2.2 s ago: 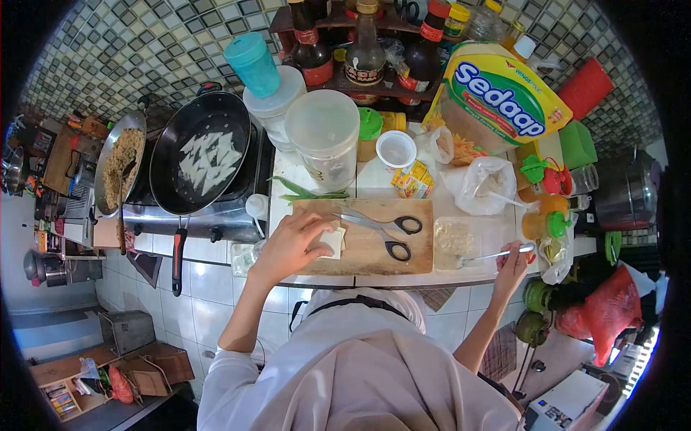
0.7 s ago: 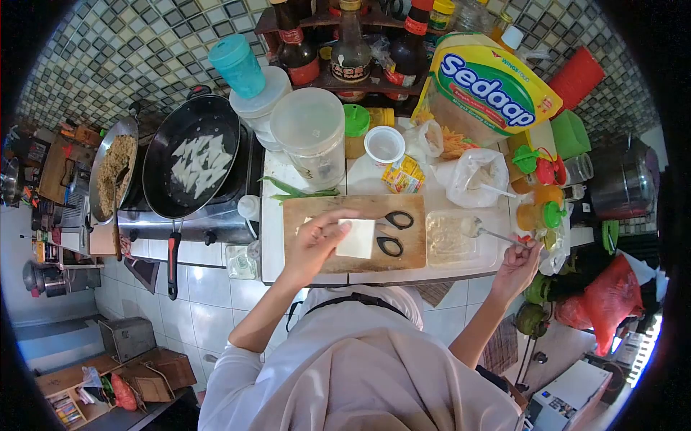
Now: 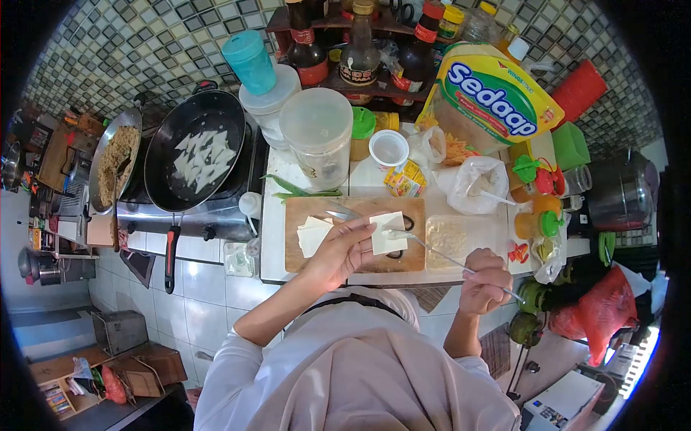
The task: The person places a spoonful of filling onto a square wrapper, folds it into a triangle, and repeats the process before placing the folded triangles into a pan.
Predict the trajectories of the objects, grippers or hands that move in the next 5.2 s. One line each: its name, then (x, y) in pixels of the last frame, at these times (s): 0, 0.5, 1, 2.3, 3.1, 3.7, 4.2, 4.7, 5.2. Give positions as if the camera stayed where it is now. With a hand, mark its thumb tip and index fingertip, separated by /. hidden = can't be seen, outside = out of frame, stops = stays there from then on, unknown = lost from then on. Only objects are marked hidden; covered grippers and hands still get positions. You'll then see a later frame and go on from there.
long metal spoon: (452, 261) (449, 267) (444, 270) (445, 267) (458, 262) (453, 252) (478, 237) stops
right hand: (500, 296)/(475, 274) (482, 319)/(466, 287) (473, 324)/(462, 289) (477, 304)/(462, 284) (493, 295)/(479, 284) (488, 275)/(468, 263) (531, 268)/(511, 256) (505, 246)/(512, 241) (398, 258)/(396, 249)

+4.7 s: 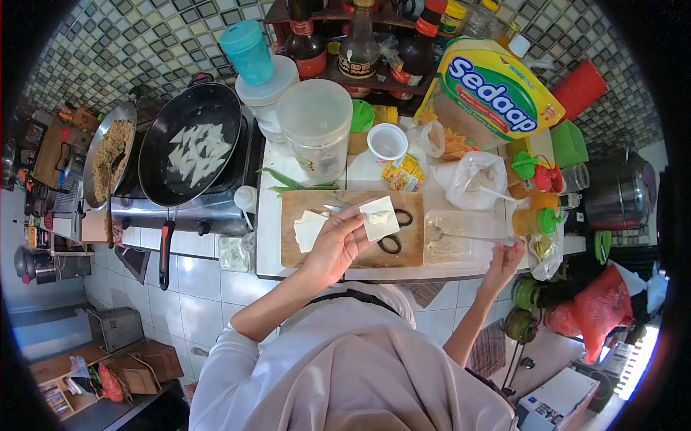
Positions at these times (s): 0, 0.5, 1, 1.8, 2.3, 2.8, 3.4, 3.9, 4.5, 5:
square white wrapper: (379, 218) (387, 222) (392, 224) (394, 234) (396, 245) (392, 242) (394, 239) (375, 232) (177, 169) (170, 179)
left hand: (363, 215)/(375, 206) (370, 224)/(384, 209) (377, 234)/(389, 219) (387, 241)/(394, 231) (381, 236)/(389, 239) (393, 255)/(398, 254) (397, 252)/(402, 247) (369, 231)/(379, 230) (171, 164)/(175, 165) (162, 169)/(157, 168)
right hand: (504, 242)/(511, 237) (397, 253)/(395, 244) (401, 247)/(405, 240) (408, 230)/(414, 229) (406, 236)/(418, 230) (405, 236)/(421, 237) (406, 239)/(420, 242) (404, 244)/(415, 241) (437, 232)/(444, 231) (446, 237)/(451, 235)

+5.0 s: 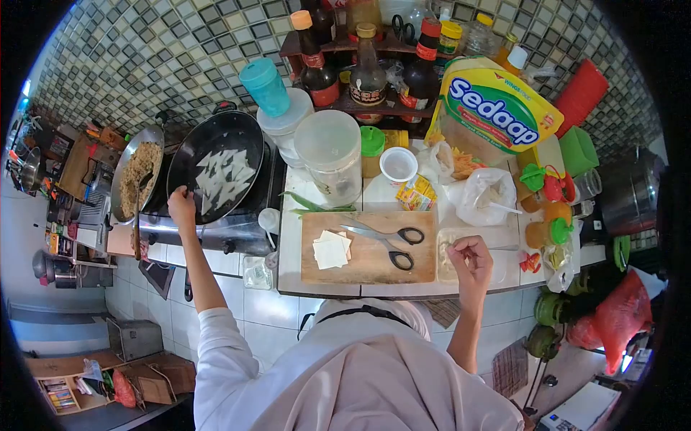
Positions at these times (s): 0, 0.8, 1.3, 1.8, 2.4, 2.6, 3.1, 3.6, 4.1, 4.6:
long metal spoon: (492, 248) (483, 244) (481, 246) (488, 260) (490, 266) (485, 269) (482, 260) (482, 251) (488, 252) (526, 262)
square white wrapper: (330, 252) (330, 250) (329, 239) (341, 243) (345, 242) (347, 243) (349, 243) (351, 243) (350, 239) (401, 248)
left hand: (190, 190)/(185, 189) (327, 255)/(317, 241) (324, 235)/(321, 236) (336, 238)/(331, 238) (340, 239)/(334, 240) (342, 240)/(335, 242) (346, 241)/(341, 241) (348, 241)/(343, 241) (346, 236)/(345, 234) (389, 243)/(400, 246)
right hand: (453, 251)/(458, 249) (509, 247)/(517, 242) (511, 235)/(509, 239) (522, 253)/(505, 261) (530, 258)/(511, 267) (521, 257)/(507, 267) (519, 254)/(502, 264) (521, 254)/(504, 256) (525, 250)/(508, 254) (562, 274)/(549, 272)

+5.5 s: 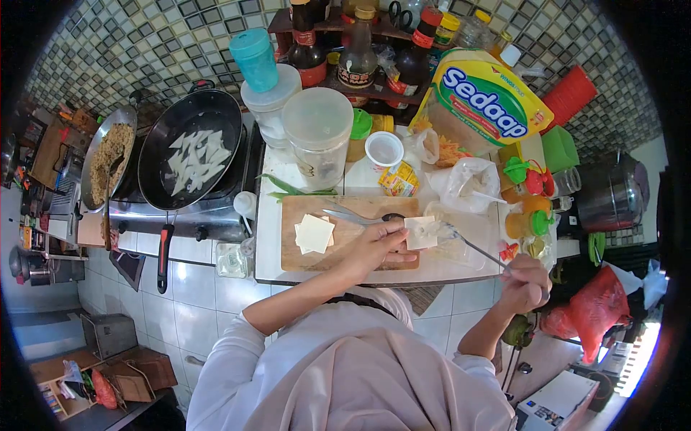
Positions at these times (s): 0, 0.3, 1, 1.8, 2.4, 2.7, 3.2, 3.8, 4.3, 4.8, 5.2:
long metal spoon: (491, 258) (489, 263) (467, 263) (456, 260) (465, 254) (488, 241) (469, 240) stops
square white wrapper: (421, 232) (419, 228) (418, 224) (408, 217) (401, 215) (400, 217) (392, 214) (382, 238) stops
left hand: (407, 229)/(418, 234) (405, 224)/(415, 232) (404, 222)/(416, 224) (394, 218)/(406, 215) (385, 215)/(399, 212) (382, 218)/(396, 214) (376, 214)/(390, 211) (368, 229)/(381, 228) (380, 251)/(385, 228) (379, 251)/(383, 231) (372, 239)/(376, 231)
right hand: (538, 272)/(519, 269) (528, 330)/(520, 290) (488, 338)/(489, 290) (471, 328)/(477, 293) (499, 293)/(491, 282) (543, 266)/(521, 260) (498, 242)/(492, 244) (402, 255)/(399, 249) (393, 244)/(397, 236) (389, 236)/(393, 229) (392, 236)/(394, 233)

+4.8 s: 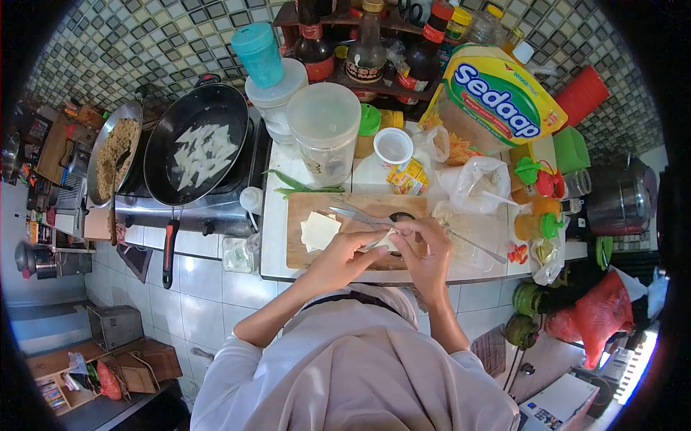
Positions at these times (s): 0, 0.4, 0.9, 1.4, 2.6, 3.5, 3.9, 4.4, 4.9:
square white wrapper: (385, 241) (389, 241) (388, 238) (386, 237) (378, 245) (200, 153) (198, 131) (205, 111) hidden
left hand: (386, 252)/(390, 231) (378, 240)/(383, 231) (373, 230)/(386, 234) (391, 253)/(396, 256) (365, 233)/(372, 236) (203, 146)/(202, 144) (195, 125)/(195, 124) (199, 107)/(198, 106) (203, 99)/(205, 98)
right hand: (396, 237)/(400, 230) (399, 237)/(401, 233) (401, 238)/(401, 236) (401, 236)/(402, 236) (392, 249)/(396, 247) (451, 228)/(447, 230) (462, 228)/(460, 228) (466, 216)/(464, 218) (477, 223)/(476, 224)

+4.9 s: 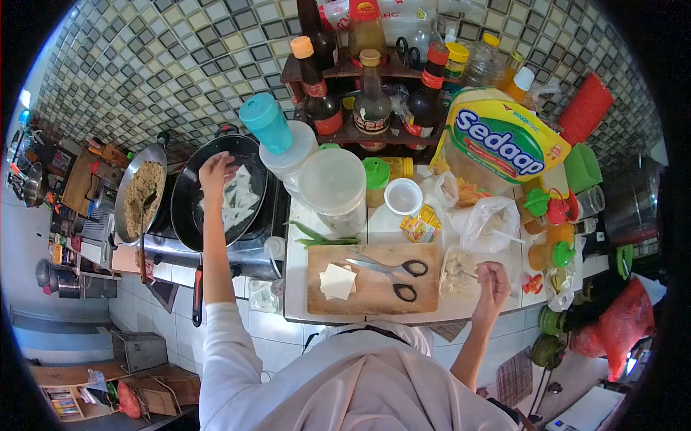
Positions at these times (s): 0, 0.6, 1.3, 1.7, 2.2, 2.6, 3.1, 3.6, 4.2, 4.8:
long metal spoon: (478, 278) (485, 281) (488, 276) (481, 271) (496, 270) (486, 269) (482, 267) (484, 264) (525, 275) (508, 283)
square white wrapper: (338, 281) (340, 281) (337, 281) (361, 293) (373, 285) (382, 279) (393, 271) (396, 275) (424, 278) (435, 274)
left hand: (223, 156)/(225, 154) (341, 288)/(333, 263) (335, 282)/(326, 275) (359, 284)/(358, 276) (441, 321)/(445, 307) (434, 305)/(432, 298) (385, 257)/(390, 259) (389, 265)/(399, 263) (413, 271)/(424, 269) (421, 268)/(433, 267)
right hand: (482, 268)/(481, 268) (502, 284)/(513, 273) (503, 282)/(517, 267) (503, 269)/(492, 273) (520, 270)/(507, 276) (511, 270)/(497, 272) (514, 262)/(500, 265) (518, 258)/(504, 261) (559, 280)/(545, 278) (554, 294)/(534, 284)

